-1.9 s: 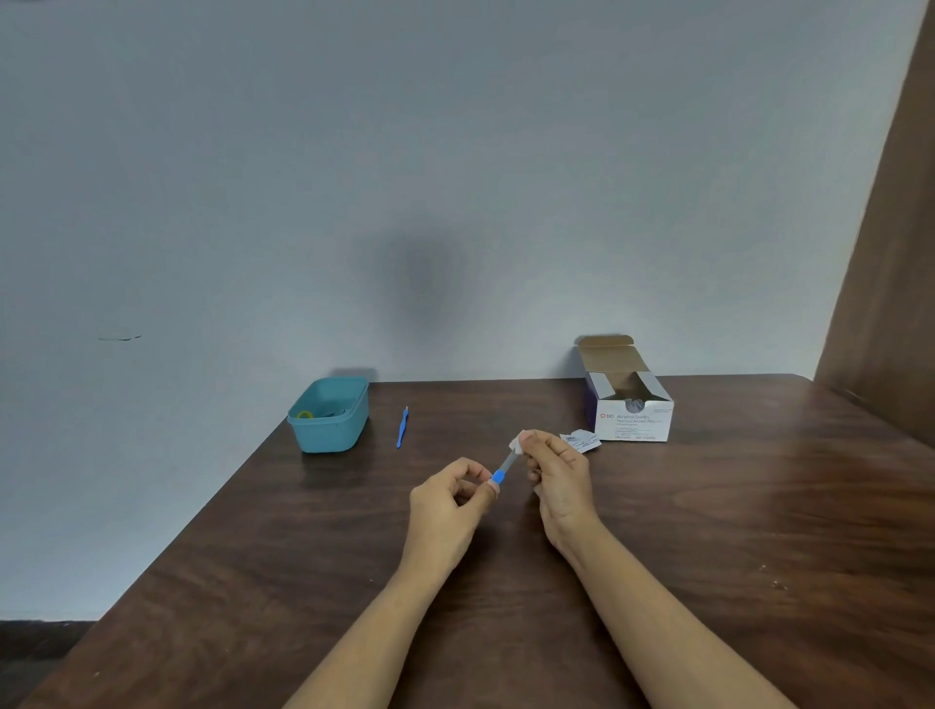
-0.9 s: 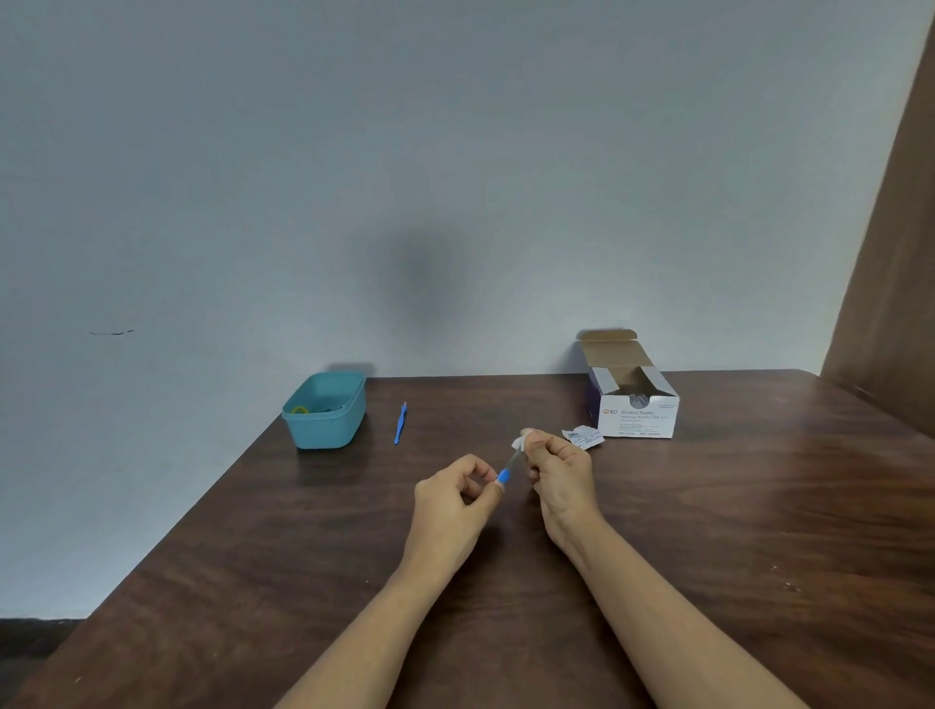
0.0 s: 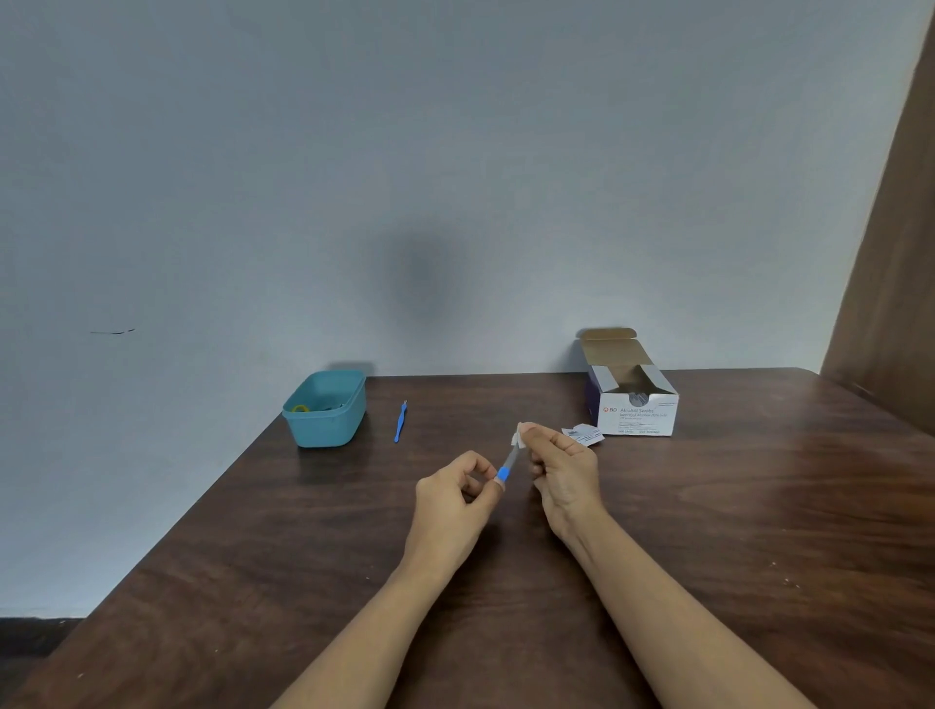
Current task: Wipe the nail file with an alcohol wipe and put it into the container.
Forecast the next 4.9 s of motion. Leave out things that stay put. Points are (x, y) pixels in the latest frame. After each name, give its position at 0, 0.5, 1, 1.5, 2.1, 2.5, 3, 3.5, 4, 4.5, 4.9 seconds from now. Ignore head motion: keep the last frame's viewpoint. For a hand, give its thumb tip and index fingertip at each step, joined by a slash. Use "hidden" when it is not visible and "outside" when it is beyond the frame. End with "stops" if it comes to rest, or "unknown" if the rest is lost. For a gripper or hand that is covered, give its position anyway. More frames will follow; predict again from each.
metal nail file with blue handle: (507, 466) (507, 465) (510, 464) (509, 462) (495, 444) (507, 457) (506, 455) (501, 449) (506, 459) (507, 453) (493, 453)
small white alcohol wipe: (519, 436) (521, 437) (527, 437) (523, 435) (489, 449) (511, 429) (508, 433) (497, 444) (524, 431) (511, 427) (493, 444)
right hand: (518, 430)/(517, 427) (525, 434)/(516, 427) (530, 422)/(519, 435) (524, 423)/(520, 432) (495, 448)/(488, 448) (511, 433)/(508, 433) (510, 434)/(502, 437) (500, 444)/(488, 448) (518, 430)/(506, 433) (512, 432)/(508, 431) (488, 445)/(483, 455)

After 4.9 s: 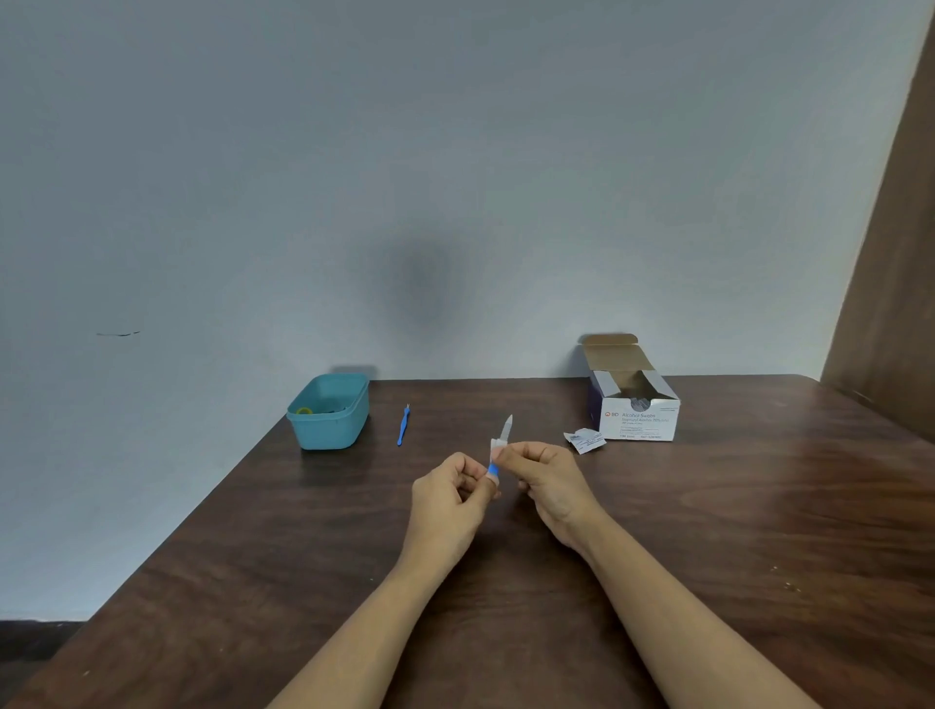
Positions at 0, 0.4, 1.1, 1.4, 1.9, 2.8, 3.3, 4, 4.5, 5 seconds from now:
metal nail file with blue handle: (497, 456) (504, 454) (514, 464) (517, 465) (513, 463) (495, 438) (506, 439) (503, 436) (495, 452) (479, 462)
small white alcohol wipe: (497, 447) (507, 445) (525, 435) (527, 436) (528, 428) (490, 451) (502, 455) (502, 454) (495, 463) (482, 471)
left hand: (495, 475)/(492, 479) (498, 471)/(494, 475) (509, 481)/(506, 485) (513, 482)/(509, 486) (508, 480)/(505, 483) (494, 464)/(496, 475) (500, 463)/(512, 484) (506, 464)/(522, 492) (477, 442)/(491, 438) (479, 447)/(492, 447)
right hand: (491, 448)/(486, 459) (501, 445)/(494, 450) (520, 434)/(517, 435) (523, 437)/(522, 433) (525, 431)/(522, 431) (487, 450)/(483, 455) (496, 450)/(493, 461) (494, 449)/(497, 467) (489, 466)/(488, 477) (476, 475)/(469, 486)

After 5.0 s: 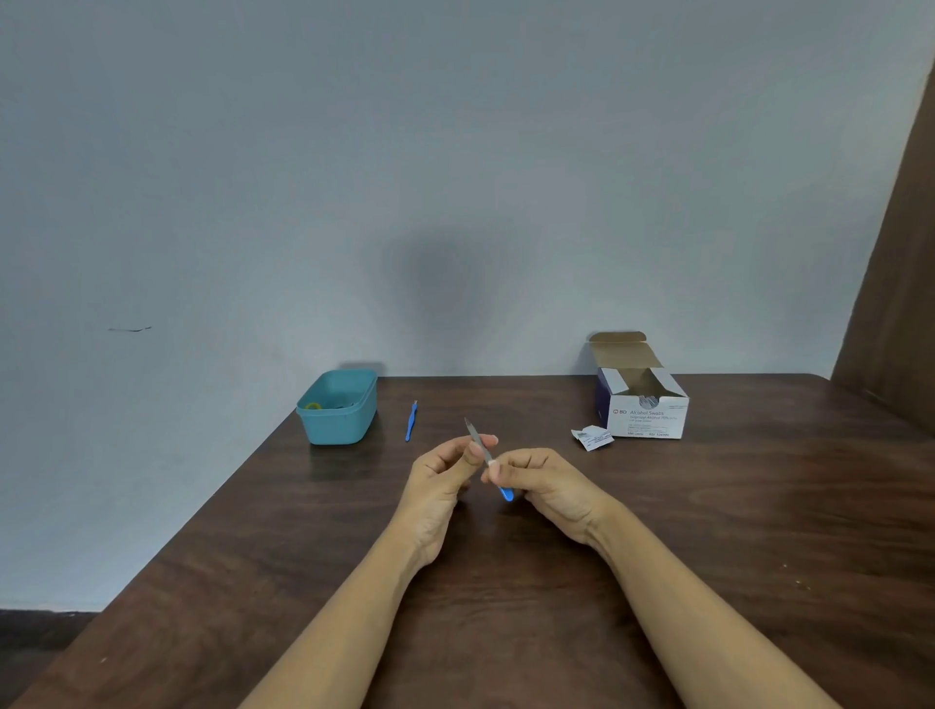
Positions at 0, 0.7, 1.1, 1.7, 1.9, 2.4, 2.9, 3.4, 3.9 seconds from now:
metal nail file with blue handle: (488, 458) (481, 462) (475, 456) (480, 457) (492, 469) (474, 454) (492, 467) (456, 440) (368, 362)
small white alcohol wipe: (491, 466) (484, 469) (485, 475) (487, 480) (492, 478) (487, 471) (492, 471) (487, 470) (491, 440)
left hand: (488, 443)/(501, 442) (481, 446)/(491, 445) (466, 438)/(474, 435) (478, 439)/(490, 439) (492, 452)/(501, 451) (467, 435)/(475, 433) (490, 451)/(499, 449) (449, 427)/(455, 423) (364, 345)/(368, 348)
right hand: (485, 471)/(478, 481) (476, 470)/(466, 477) (477, 478)/(474, 486) (478, 481)/(474, 488) (481, 473)/(476, 481) (477, 473)/(473, 482) (483, 466)/(471, 475) (478, 475)/(479, 485) (487, 437)/(478, 437)

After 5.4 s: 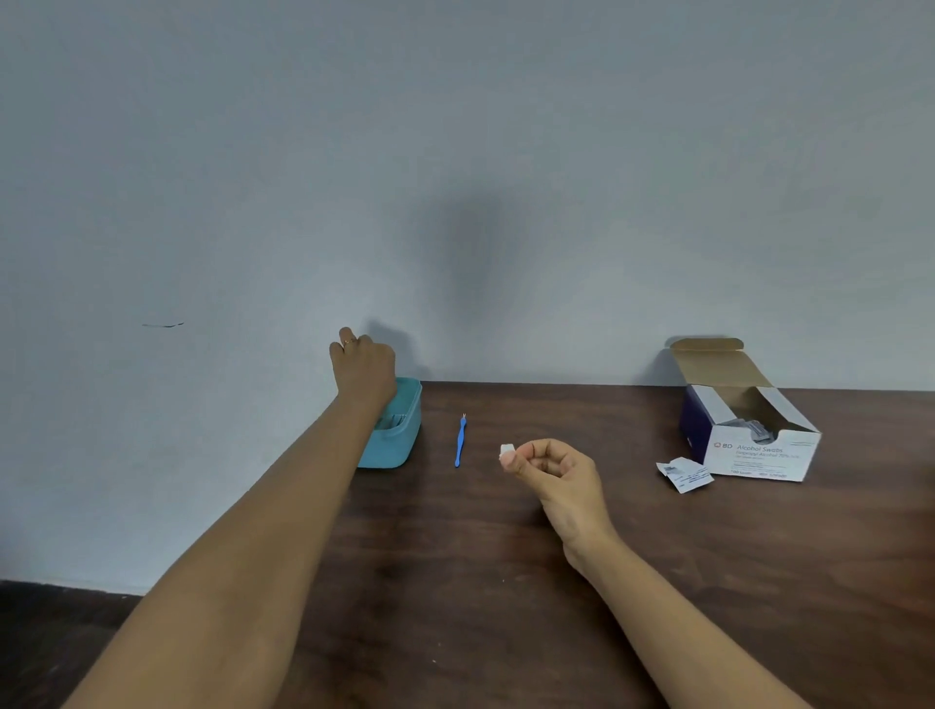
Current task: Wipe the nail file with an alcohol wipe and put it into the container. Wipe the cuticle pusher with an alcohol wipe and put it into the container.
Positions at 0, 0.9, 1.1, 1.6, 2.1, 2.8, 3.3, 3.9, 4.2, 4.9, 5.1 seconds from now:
small white alcohol wipe: (507, 453) (564, 433) (567, 433) (595, 454) (617, 474) (603, 477) (620, 483) (651, 462) stops
blue cuticle pusher: (460, 440) (483, 434) (488, 433) (583, 516) (613, 544) (602, 540) (609, 547) (645, 518) (637, 517) (614, 512) (618, 512)
left hand: (372, 372)/(369, 370) (457, 436)/(458, 433) (479, 431)/(475, 445) (577, 526)/(579, 532) (605, 557)/(609, 565) (604, 552)/(603, 558) (612, 558)/(608, 561) (642, 527)/(634, 556) (630, 522)/(626, 546) (604, 515)/(618, 529) (609, 517)/(621, 529)
right hand: (503, 453)/(513, 458) (560, 430)/(559, 432) (564, 430)/(562, 436) (607, 444)/(597, 456) (639, 463)/(614, 482) (618, 468)/(604, 482) (612, 477)/(612, 483) (645, 462)/(645, 460) (640, 458)/(645, 458) (634, 463)/(634, 460) (642, 459)/(640, 464)

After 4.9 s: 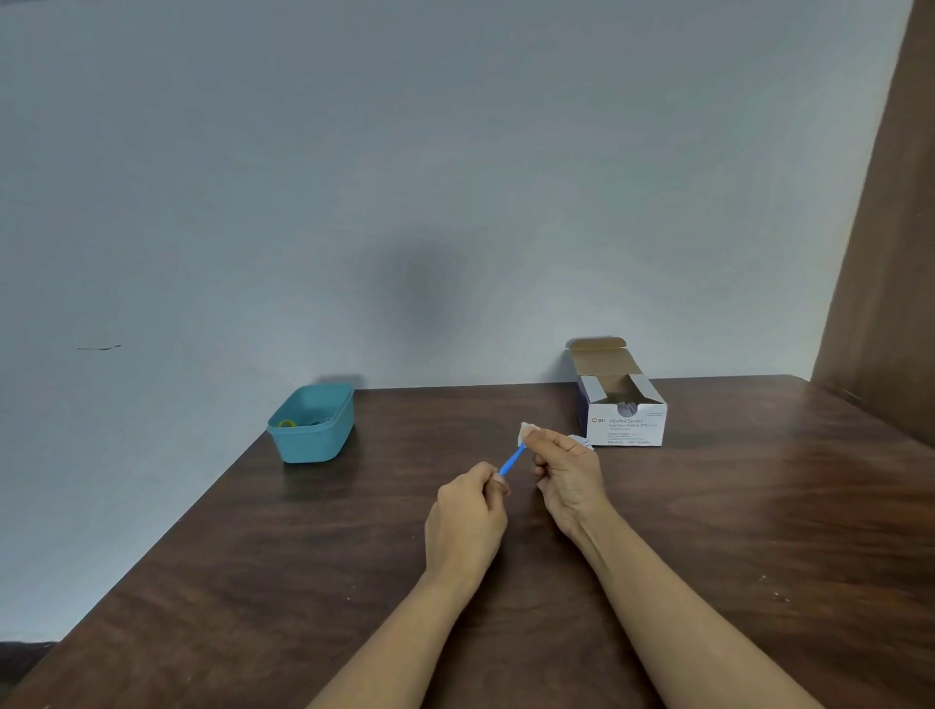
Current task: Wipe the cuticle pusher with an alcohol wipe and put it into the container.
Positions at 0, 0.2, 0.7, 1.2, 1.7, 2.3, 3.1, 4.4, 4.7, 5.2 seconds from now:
left hand: (494, 475)/(506, 486) (498, 476)/(508, 486) (497, 471)/(509, 481) (501, 471)/(511, 478) (505, 475)/(517, 481) (507, 472)/(519, 483) (503, 466)/(524, 482) (507, 469)/(522, 481) (520, 472)/(529, 486) (509, 470)/(527, 486)
right hand: (519, 433)/(519, 431) (525, 429)/(524, 434) (523, 432)/(525, 428) (537, 428)/(527, 428) (546, 419)/(537, 433) (543, 423)/(543, 420) (541, 421)/(527, 426) (522, 432)/(521, 430) (533, 427)/(527, 429) (518, 432)/(506, 432)

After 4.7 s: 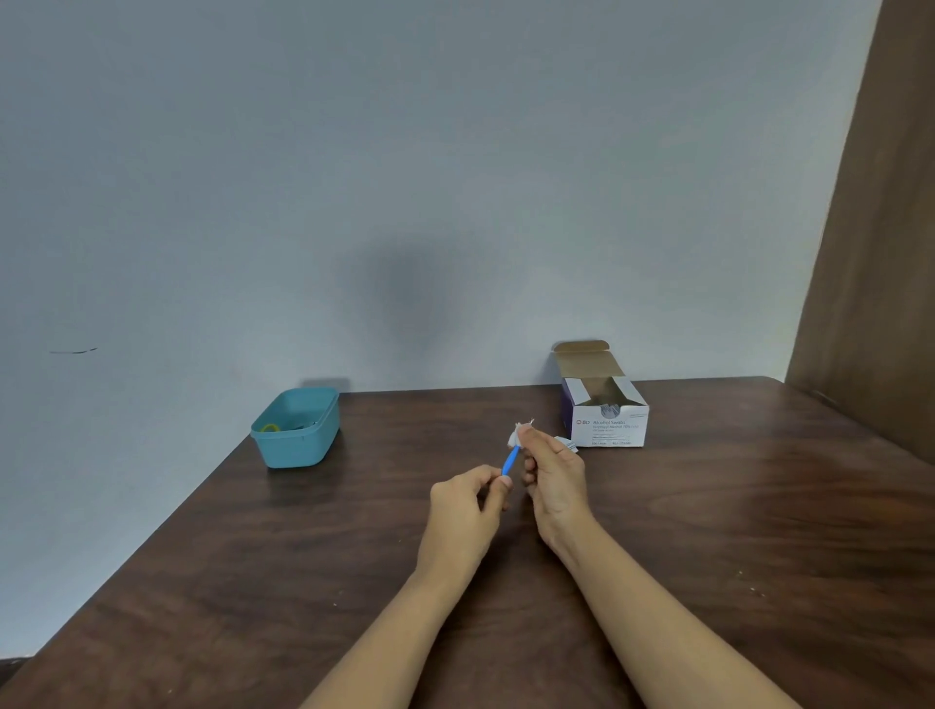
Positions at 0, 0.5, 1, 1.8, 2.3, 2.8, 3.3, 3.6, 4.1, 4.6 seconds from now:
small white alcohol wipe: (519, 434) (508, 432) (489, 444) (522, 434) (530, 433) (526, 434) (498, 444) (484, 456) (479, 460) (467, 472)
blue cuticle pusher: (505, 471) (497, 467) (485, 465) (513, 466) (520, 465) (506, 471) (494, 470) (486, 465) (484, 470) (473, 480)
left hand: (506, 475)/(515, 489) (495, 473)/(513, 488) (485, 468)/(498, 477) (507, 470)/(526, 491) (515, 470)/(529, 492) (506, 473)/(504, 488) (491, 477)/(490, 499) (483, 472)/(485, 495) (446, 445)/(459, 444) (464, 454)/(475, 455)
right hand: (518, 430)/(512, 432) (503, 435)/(492, 435) (492, 445)/(484, 449) (523, 427)/(512, 434) (531, 419)/(521, 428) (528, 426)/(521, 438) (499, 442)/(489, 447) (485, 452)/(476, 461) (473, 457)/(467, 468) (461, 468)/(463, 494)

